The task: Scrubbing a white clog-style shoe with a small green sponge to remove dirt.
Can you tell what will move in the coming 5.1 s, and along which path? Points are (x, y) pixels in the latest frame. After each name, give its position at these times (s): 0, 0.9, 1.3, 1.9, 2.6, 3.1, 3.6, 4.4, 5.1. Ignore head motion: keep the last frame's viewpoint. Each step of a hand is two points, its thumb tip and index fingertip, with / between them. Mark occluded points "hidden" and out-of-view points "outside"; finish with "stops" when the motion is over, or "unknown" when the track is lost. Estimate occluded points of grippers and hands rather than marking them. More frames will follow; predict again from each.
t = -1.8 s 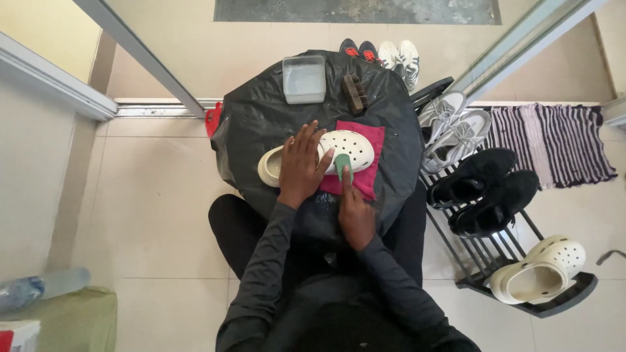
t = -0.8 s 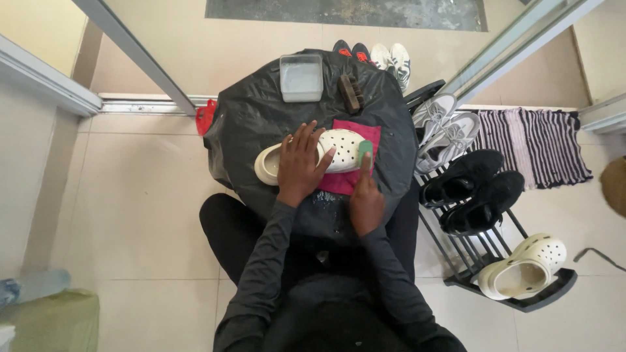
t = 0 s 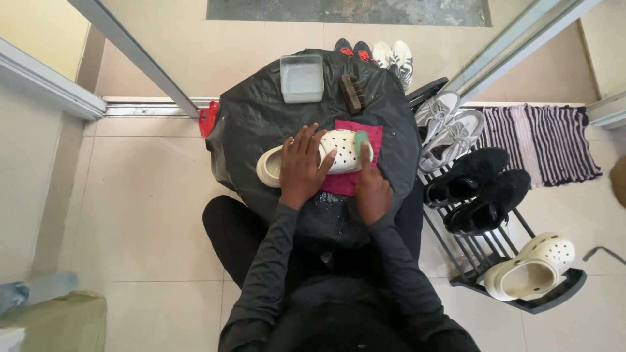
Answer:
small green scrub brush: (362, 145) (364, 151) (369, 156) (360, 157) (347, 167) (370, 141) (363, 135) (349, 137) (344, 142)
right hand: (365, 177)/(362, 145) (366, 182)/(365, 154) (367, 190)/(368, 160) (359, 189)/(360, 161) (347, 201)/(346, 173) (369, 176)/(371, 144) (363, 167)/(357, 137) (359, 171)/(351, 136) (351, 174)/(342, 146)

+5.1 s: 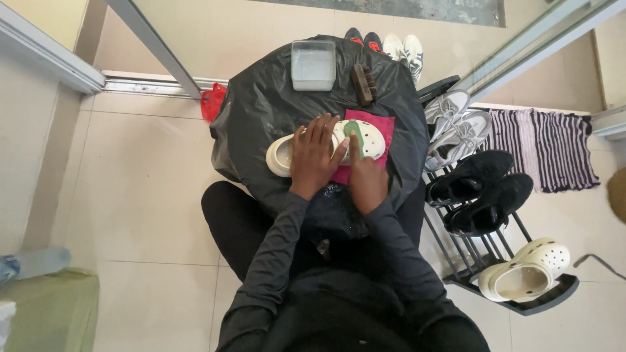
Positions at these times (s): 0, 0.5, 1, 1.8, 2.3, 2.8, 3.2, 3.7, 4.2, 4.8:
small green scrub brush: (353, 133) (363, 126) (365, 126) (348, 133) (363, 134) (371, 134) (366, 137) (372, 146) (372, 154) (353, 175)
right hand: (358, 166)/(351, 136) (372, 157)/(364, 127) (372, 155)/(365, 124) (362, 161)/(350, 132) (375, 166)/(364, 135) (383, 170)/(373, 137) (377, 172)/(367, 139) (378, 180)/(373, 150) (375, 187)/(374, 159) (365, 204)/(358, 177)

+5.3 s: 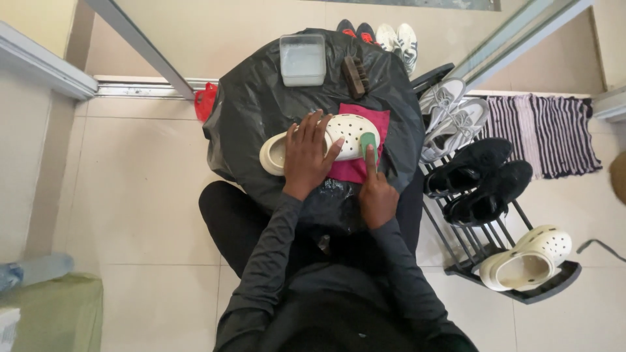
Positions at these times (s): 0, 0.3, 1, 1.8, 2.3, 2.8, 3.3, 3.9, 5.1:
small green scrub brush: (369, 144) (353, 154) (357, 162) (347, 155) (351, 154) (367, 147) (369, 144) (348, 154) (359, 154)
right hand: (370, 179)/(368, 150) (352, 189)/(350, 161) (357, 176)/(371, 148) (344, 177)/(350, 158) (351, 175)/(357, 157) (368, 167)/(373, 149) (370, 165)/(376, 147) (347, 176)/(352, 157) (359, 175)/(364, 156)

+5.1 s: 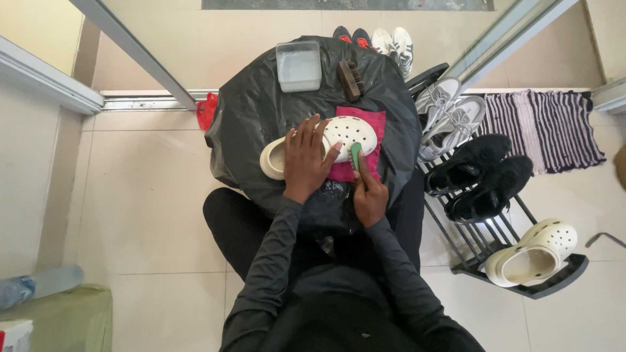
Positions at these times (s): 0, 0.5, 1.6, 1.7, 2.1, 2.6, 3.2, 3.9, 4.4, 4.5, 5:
small green scrub brush: (356, 154) (362, 148) (371, 141) (350, 147) (360, 146) (351, 151) (361, 154) (353, 158) (363, 154) (373, 151) (348, 152)
right hand: (357, 175)/(361, 156) (364, 170)/(368, 150) (369, 160)/(374, 139) (348, 169)/(352, 148) (359, 165)/(364, 144) (351, 173)/(355, 153) (361, 174)/(366, 154) (352, 178)/(357, 159) (364, 174)/(368, 154) (373, 170)/(380, 149) (352, 173)/(353, 153)

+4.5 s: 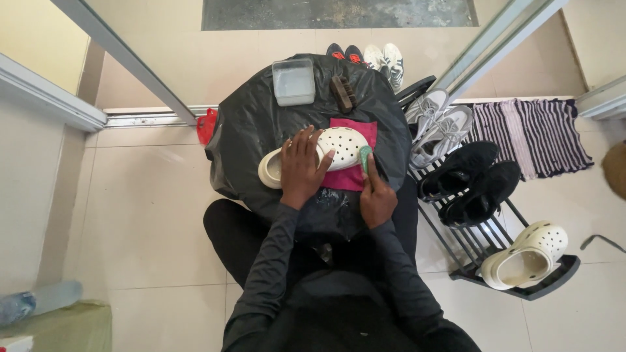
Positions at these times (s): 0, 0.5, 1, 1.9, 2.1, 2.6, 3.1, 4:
small green scrub brush: (365, 158) (341, 160) (361, 142) (373, 140) (360, 143) (372, 146) (373, 159) (374, 164)
right hand: (366, 177)/(371, 157) (346, 180)/(346, 161) (366, 159)/(367, 138) (374, 156)/(376, 135) (364, 162)/(367, 142) (375, 158)/(377, 140) (374, 171)/(374, 155) (377, 177)/(379, 159)

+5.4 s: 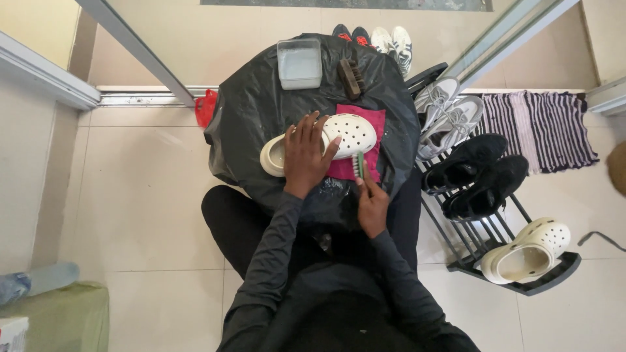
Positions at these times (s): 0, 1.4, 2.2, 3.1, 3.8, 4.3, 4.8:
small green scrub brush: (359, 166) (363, 160) (344, 166) (361, 156) (372, 146) (352, 142) (355, 136)
right hand: (359, 179)/(363, 162) (362, 177)/(369, 157) (349, 183)/(350, 166) (361, 174)/(366, 156) (371, 165)/(376, 145) (356, 163)/(358, 143) (361, 157)/(361, 135)

